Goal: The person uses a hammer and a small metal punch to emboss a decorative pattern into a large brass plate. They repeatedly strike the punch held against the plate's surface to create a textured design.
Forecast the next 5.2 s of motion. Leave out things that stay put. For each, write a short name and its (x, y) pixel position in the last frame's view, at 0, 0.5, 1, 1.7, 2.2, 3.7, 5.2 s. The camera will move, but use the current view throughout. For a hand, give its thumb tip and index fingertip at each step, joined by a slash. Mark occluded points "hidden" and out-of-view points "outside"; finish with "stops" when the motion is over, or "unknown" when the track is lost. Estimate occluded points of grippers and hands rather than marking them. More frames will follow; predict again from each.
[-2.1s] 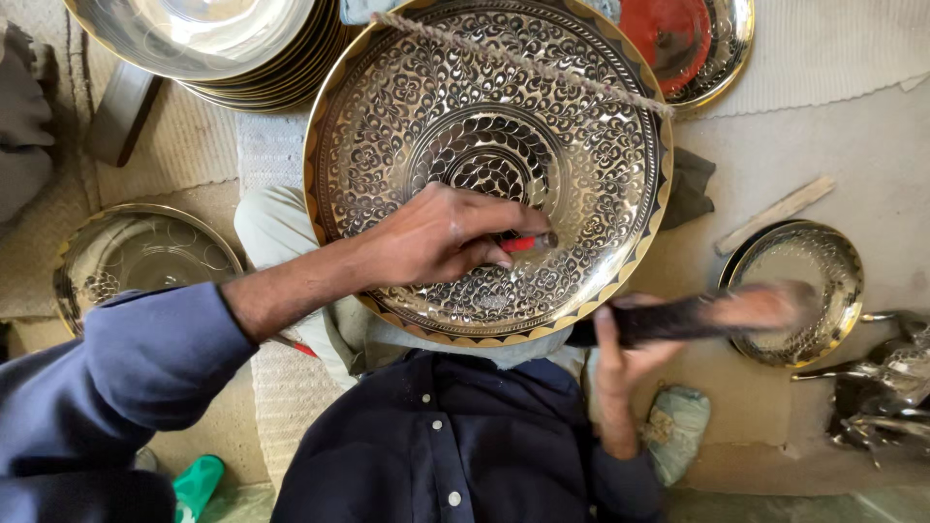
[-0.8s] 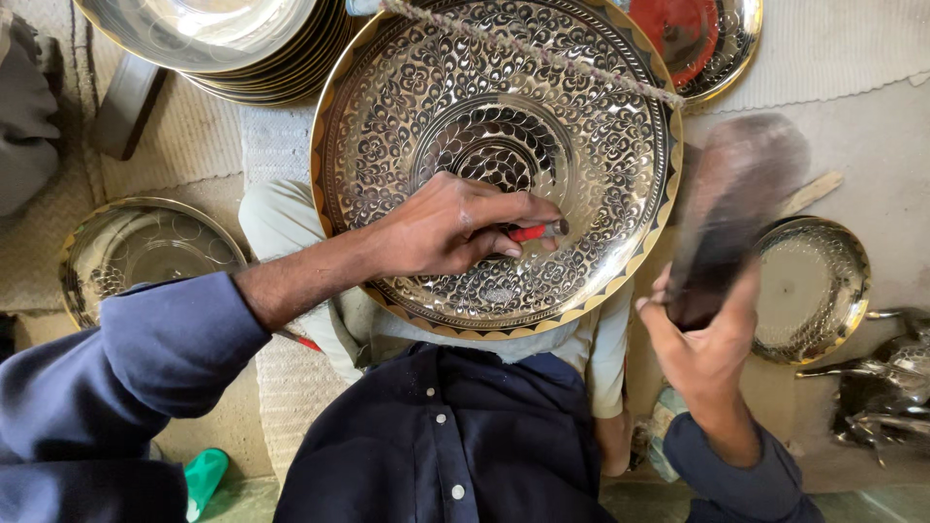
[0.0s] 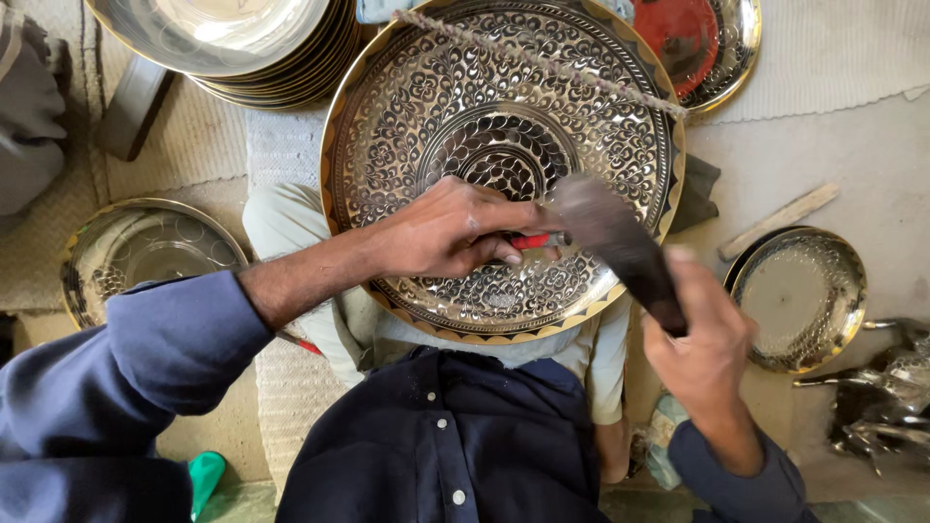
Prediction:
dark wooden mallet: (622, 250) (649, 260) (709, 249) (703, 268) (611, 271) (695, 278) (708, 291)
red metal punch: (538, 241) (537, 244) (537, 244) (538, 250) (533, 254) (534, 249) (534, 158)
left hand: (523, 255)/(562, 224) (512, 248)/(558, 226) (516, 258)/(563, 230) (509, 254)/(563, 240) (512, 258)/(570, 241) (505, 251)/(557, 236) (534, 186)/(546, 125)
right hand: (646, 306)/(695, 245) (640, 310)/(691, 242) (650, 309)/(696, 259) (640, 325)/(686, 279) (634, 329)/(682, 280) (639, 324)/(669, 282) (607, 309)/(670, 283)

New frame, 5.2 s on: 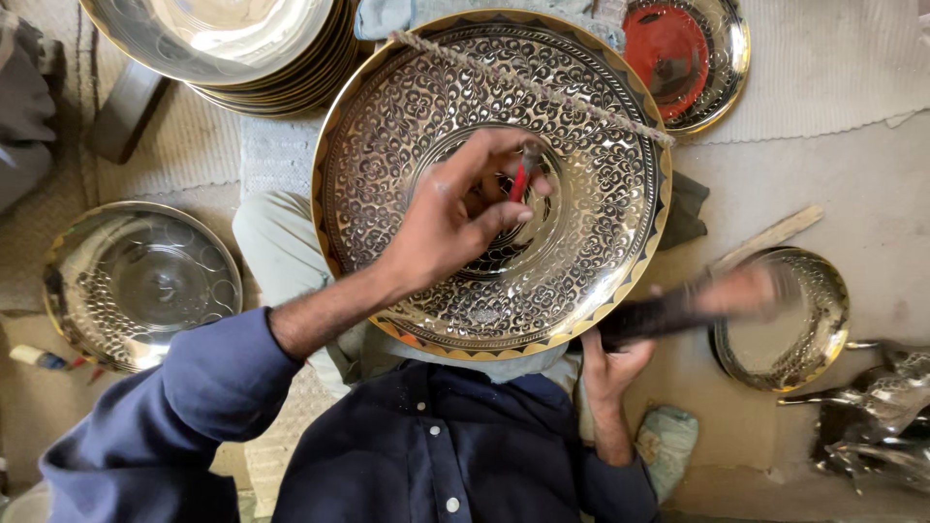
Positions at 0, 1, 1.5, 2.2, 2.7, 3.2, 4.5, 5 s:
dark wooden mallet: (690, 305) (822, 191) (667, 150) (718, 123) (594, 189) (648, 165) (655, 200) (728, 177)
red metal punch: (523, 174) (536, 206) (538, 207) (539, 208) (533, 217) (546, 212) (550, 220) (557, 224)
left hand: (523, 201)/(535, 143) (533, 229)/(541, 178) (533, 227)/(543, 173) (529, 231)/(540, 182) (530, 233)/(545, 183) (527, 233)/(551, 183) (539, 245)/(566, 194) (537, 250)/(572, 202)
right hand: (593, 321)/(654, 297) (705, 241)/(838, 172) (692, 234)/(720, 154) (677, 230)/(699, 164) (679, 242)/(689, 159) (668, 252)/(693, 157) (666, 270)/(713, 188) (665, 269)/(700, 221)

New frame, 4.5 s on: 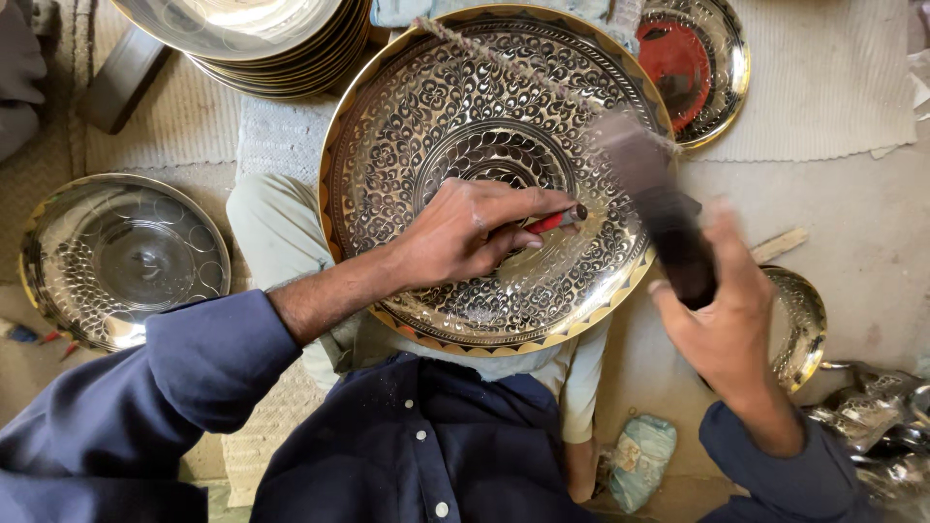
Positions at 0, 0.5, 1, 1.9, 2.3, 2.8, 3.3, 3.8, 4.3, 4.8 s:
dark wooden mallet: (658, 208) (730, 191) (695, 230) (693, 253) (819, 282) (616, 239) (669, 242) (752, 228) (756, 227) (696, 246)
left hand: (540, 245)/(571, 196) (538, 249)/(577, 203) (540, 252)/(579, 211) (535, 249)/(563, 200) (529, 246)/(555, 209) (531, 248)/(566, 203) (529, 250)/(565, 213) (528, 251)/(571, 208) (531, 253)/(572, 213) (525, 248)/(568, 219)
right hand: (662, 279)/(718, 200) (660, 277)/(700, 232) (663, 289)/(692, 227) (699, 294)/(769, 266) (692, 302)/(789, 279) (669, 302)/(706, 238) (664, 299)/(717, 230) (662, 297)/(740, 239) (658, 295)/(717, 249) (658, 310)/(692, 255)

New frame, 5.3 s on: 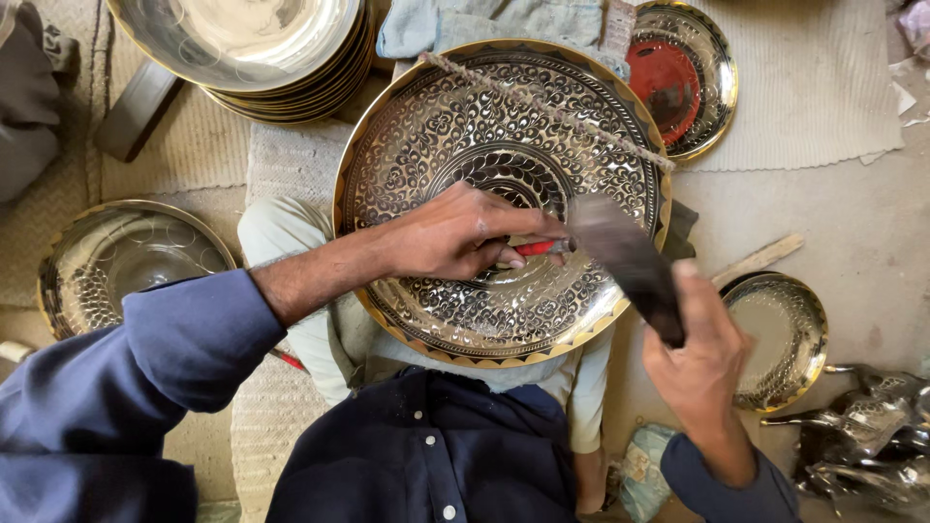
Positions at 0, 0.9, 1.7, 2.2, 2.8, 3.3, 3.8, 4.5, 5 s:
dark wooden mallet: (629, 266) (738, 329) (705, 325) (751, 325) (788, 347) (713, 245) (624, 246) (640, 252) (687, 251)
red metal punch: (542, 247) (456, 377) (548, 223) (545, 238) stops
left hand: (513, 252)/(561, 231) (446, 381)/(454, 388) (543, 248)/(572, 205) (525, 254)/(564, 215) (532, 261)/(567, 219) (532, 261)/(572, 219) (526, 255)/(565, 221) (519, 255)/(562, 220) (518, 253)/(564, 223)
right hand: (648, 318)/(689, 261) (629, 336)/(721, 307) (602, 341)/(657, 325) (632, 349)/(701, 324) (682, 324)/(823, 318) (657, 313)/(724, 264) (654, 305)/(707, 246) (649, 312)/(702, 248) (655, 317)/(699, 258)

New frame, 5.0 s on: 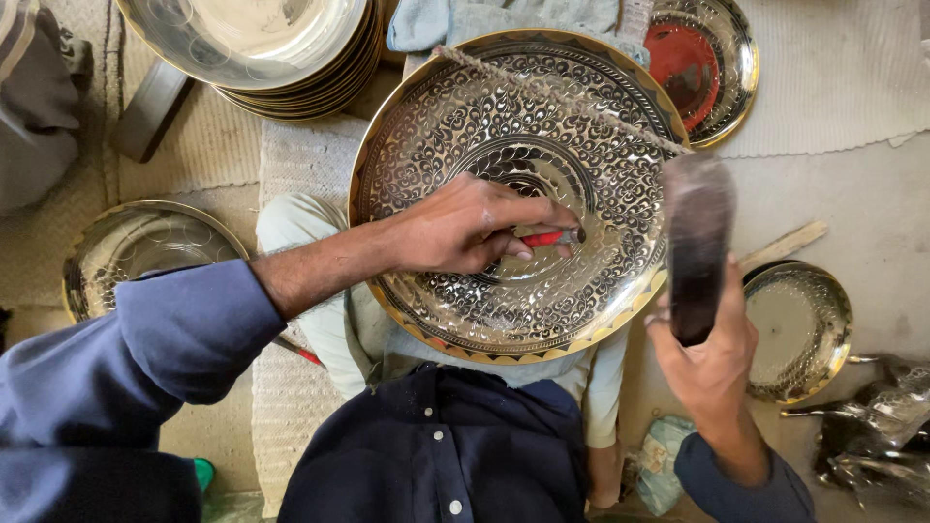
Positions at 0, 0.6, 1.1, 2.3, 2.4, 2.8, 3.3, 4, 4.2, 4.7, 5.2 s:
dark wooden mallet: (699, 247) (658, 264) (711, 256) (631, 257) (698, 243) (663, 257) (659, 264) (704, 248) (728, 245) (687, 258) (639, 262)
right hand: (667, 315)/(711, 254) (658, 323)/(701, 267) (664, 310)/(723, 256) (668, 309)/(709, 248) (673, 307)/(713, 248) (668, 327)/(688, 260) (687, 314)/(729, 269) (669, 317)/(704, 260) (667, 317)/(720, 257) (667, 315)/(695, 256) (667, 317)/(713, 251)

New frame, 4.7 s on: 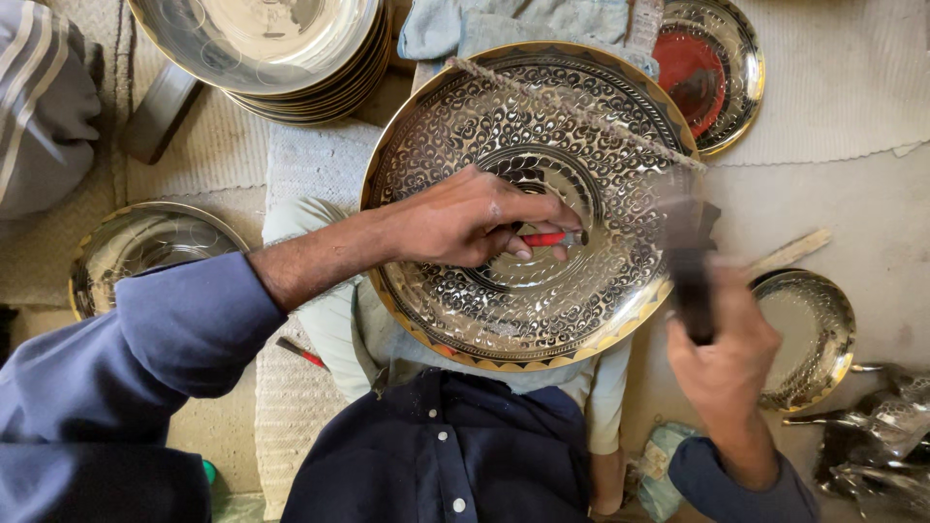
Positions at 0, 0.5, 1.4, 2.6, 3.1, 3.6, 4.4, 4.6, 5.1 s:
dark wooden mallet: (689, 261) (641, 264) (661, 288) (695, 279) (849, 253) (713, 173) (635, 204) (629, 203) (705, 180)
red metal punch: (551, 240) (547, 242) (549, 249) (548, 202) (551, 216) (554, 218) (553, 222) (552, 223) (561, 218)
left hand: (520, 247)/(578, 220) (516, 243)/(576, 227) (517, 252)/(576, 235) (544, 236)/(554, 175) (543, 236)/(558, 190) (544, 243)/(558, 198) (546, 243)/(563, 198) (544, 245)/(562, 200) (547, 244)/(570, 192)
right hand: (668, 318)/(696, 260) (668, 319)/(714, 254) (671, 334)/(693, 276) (621, 327)/(669, 302) (740, 287)/(915, 251) (698, 269)/(732, 198) (691, 271)/(721, 180) (687, 269)/(725, 183) (682, 260)/(735, 177)

